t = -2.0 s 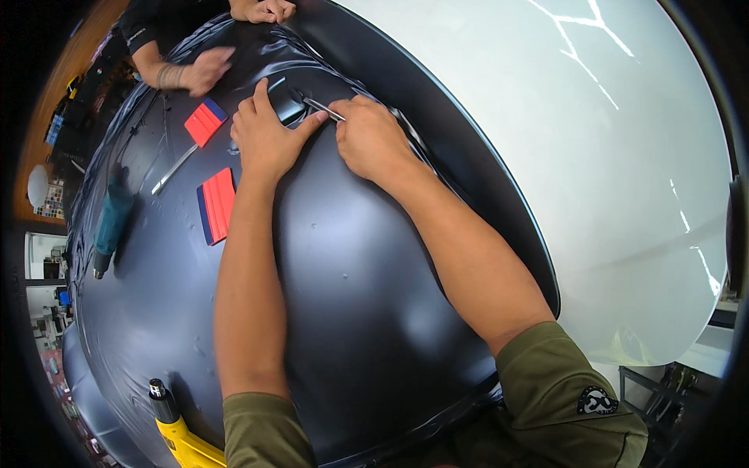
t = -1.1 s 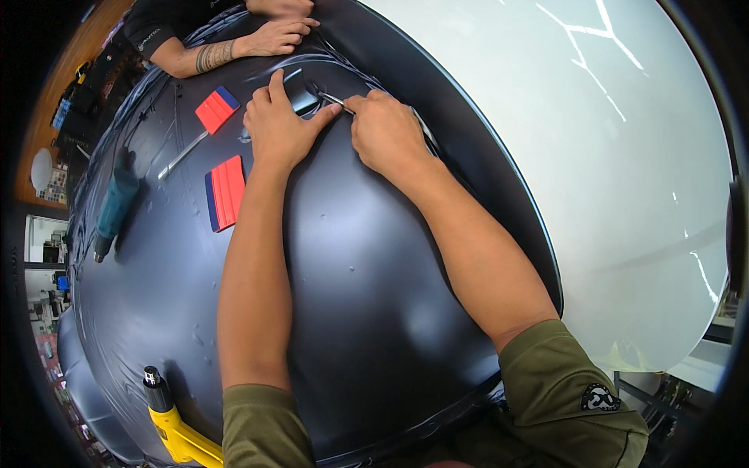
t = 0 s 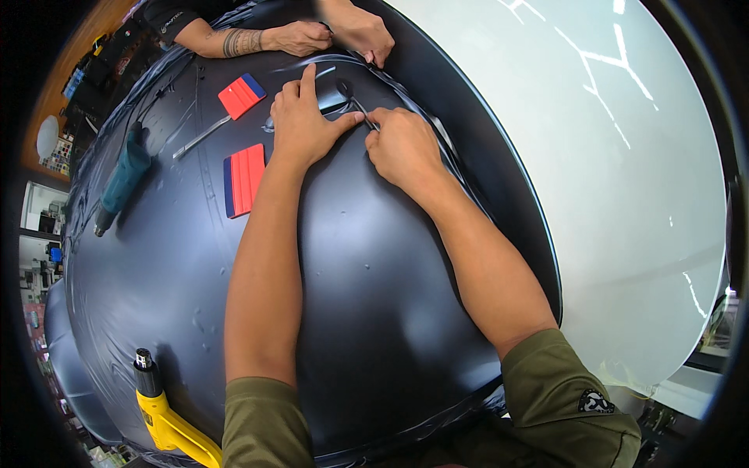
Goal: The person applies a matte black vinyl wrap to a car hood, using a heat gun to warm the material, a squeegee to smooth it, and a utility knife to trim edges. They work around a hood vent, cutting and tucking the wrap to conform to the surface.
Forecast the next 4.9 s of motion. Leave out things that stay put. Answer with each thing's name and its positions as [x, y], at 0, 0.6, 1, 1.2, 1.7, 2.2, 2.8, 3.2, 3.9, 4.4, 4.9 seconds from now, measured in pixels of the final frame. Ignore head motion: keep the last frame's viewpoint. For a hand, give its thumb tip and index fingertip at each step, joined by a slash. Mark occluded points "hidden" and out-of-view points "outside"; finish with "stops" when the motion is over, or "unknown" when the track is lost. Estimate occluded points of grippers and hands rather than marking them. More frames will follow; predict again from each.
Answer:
silver utility knife: [369, 118] [365, 125] [349, 136] [335, 147] [304, 142] [280, 126] [319, 158] [315, 216] stops
left hand: [357, 117]/[309, 67] [355, 118]/[312, 65] [349, 119]/[319, 63] [344, 118]/[321, 64] [323, 103]/[315, 69] [276, 78]/[289, 72] [255, 77]/[275, 72] [228, 78]/[253, 69] [240, 77]/[263, 72] [251, 76]/[274, 72] [254, 79]/[275, 76]
right hand: [373, 134]/[378, 125] [367, 137]/[372, 128] [345, 136]/[358, 129] [335, 135]/[352, 127] [314, 121]/[332, 118] [297, 108]/[298, 107] [332, 178]/[337, 164] [335, 152]/[329, 144] [355, 105]/[350, 97] [357, 97]/[347, 85] [354, 97]/[350, 90]

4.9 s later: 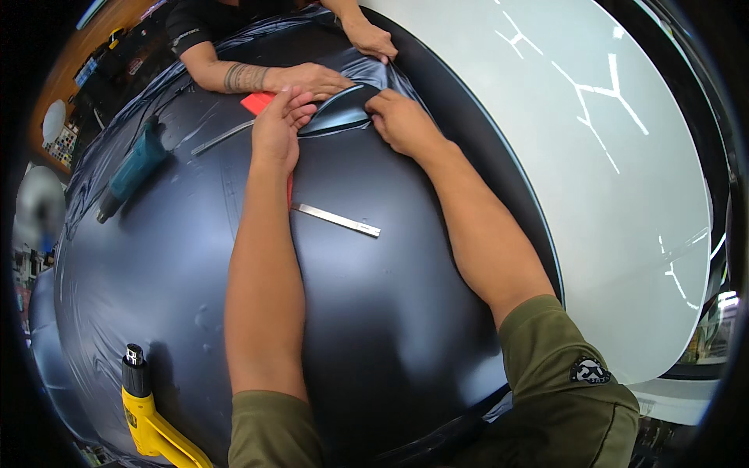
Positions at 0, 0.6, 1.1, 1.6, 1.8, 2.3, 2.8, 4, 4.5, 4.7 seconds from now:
left hand: [285, 88]/[303, 90] [266, 99]/[280, 96] [274, 96]/[286, 95] [285, 96]/[299, 94] [288, 92]/[303, 92] [296, 89]/[308, 90] [294, 89]/[305, 91] [330, 79]/[340, 88] [318, 79]/[327, 86] [306, 80]/[315, 86]
right hand: [375, 118]/[371, 111] [354, 130]/[348, 126] [355, 128]/[349, 123] [366, 127]/[361, 123] [369, 126]/[363, 121] [374, 119]/[363, 109] [373, 119]/[369, 114] [397, 118]/[393, 112] [387, 121]/[380, 112] [379, 119]/[378, 115]

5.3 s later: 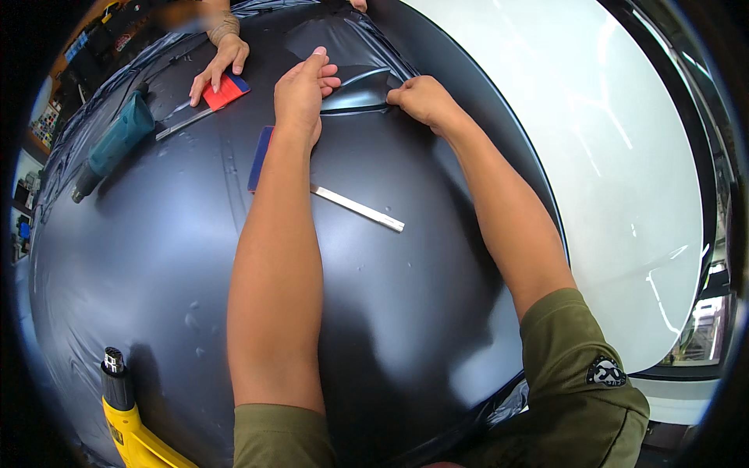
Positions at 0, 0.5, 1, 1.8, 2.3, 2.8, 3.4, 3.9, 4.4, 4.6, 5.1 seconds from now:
left hand: [323, 50]/[331, 60] [332, 46]/[337, 58] [333, 45]/[338, 58] stops
right hand: [392, 100]/[399, 108] [401, 105]/[395, 97] [397, 106]/[399, 101] [403, 106]/[404, 102] [402, 107]/[403, 99] [402, 101]/[402, 93] [402, 103]/[400, 96] [402, 104]/[401, 96] [406, 101]/[399, 94] [405, 100]/[403, 93] [399, 99]/[404, 103]

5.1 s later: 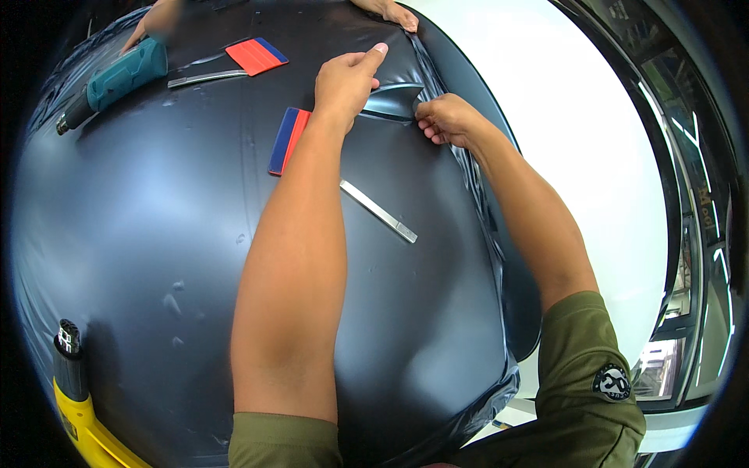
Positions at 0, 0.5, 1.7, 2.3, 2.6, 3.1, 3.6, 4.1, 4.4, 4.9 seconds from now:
left hand: [386, 49]/[373, 63] [387, 50]/[374, 62] [394, 53]/[373, 61] [403, 92]/[398, 88] [402, 114]/[399, 110] [399, 106]/[392, 103] [388, 104]/[385, 97] [313, 82]/[303, 76] [247, 116]/[240, 111] [288, 108]/[272, 101]
right hand: [417, 114]/[422, 120] [414, 115]/[419, 121] [421, 122]/[424, 118] [435, 183]/[439, 170] [420, 198]/[428, 182] [421, 206]/[423, 192] [421, 199]/[418, 186] [417, 204]/[413, 194] [429, 194]/[424, 185] [405, 112]/[403, 120]

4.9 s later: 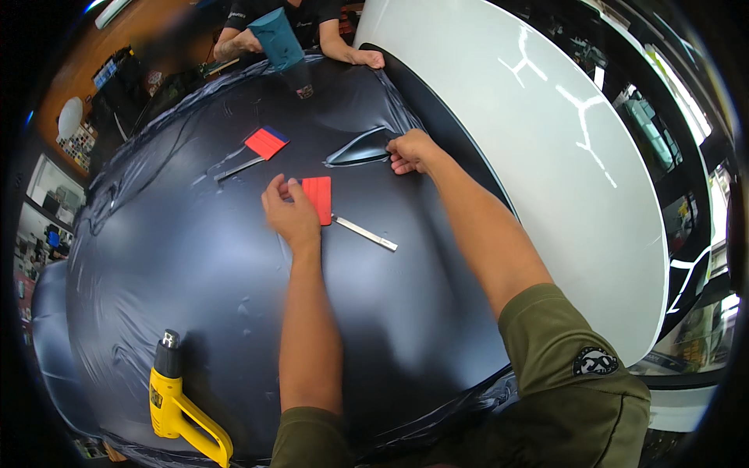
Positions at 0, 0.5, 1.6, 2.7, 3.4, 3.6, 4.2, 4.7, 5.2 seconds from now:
left hand: [290, 181]/[281, 178] [281, 175]/[269, 175] [280, 176]/[270, 176] [294, 162]/[280, 166] [358, 464]/[334, 448] [356, 452]/[329, 443] [339, 451]/[318, 444] [336, 450]/[321, 450] [351, 459]/[324, 449]
right hand: [386, 148]/[388, 153] [389, 147]/[393, 150] [393, 156]/[390, 152] [401, 151]/[403, 147] [411, 245]/[412, 229] [408, 242]/[409, 230] [410, 214]/[411, 207] [426, 199]/[417, 194] [390, 138]/[381, 133]

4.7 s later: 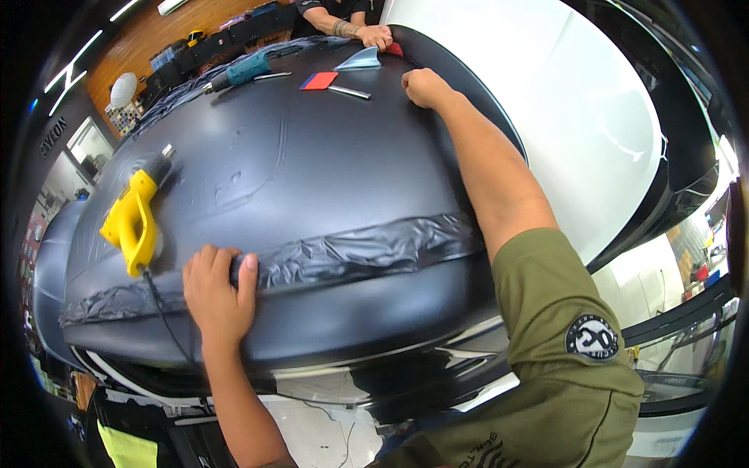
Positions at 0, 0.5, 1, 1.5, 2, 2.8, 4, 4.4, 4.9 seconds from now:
left hand: [248, 259]/[233, 261] [257, 273]/[238, 263] [250, 274]/[230, 270] [255, 273]/[233, 272] [257, 270]/[234, 266] [248, 283]/[221, 279] [247, 285]/[218, 278] [246, 291]/[215, 285] [249, 285]/[218, 280]
right hand: [409, 88]/[404, 90] [389, 65]/[382, 62] [388, 68]/[381, 67] [388, 65]/[378, 63] [388, 62]/[387, 61] stops

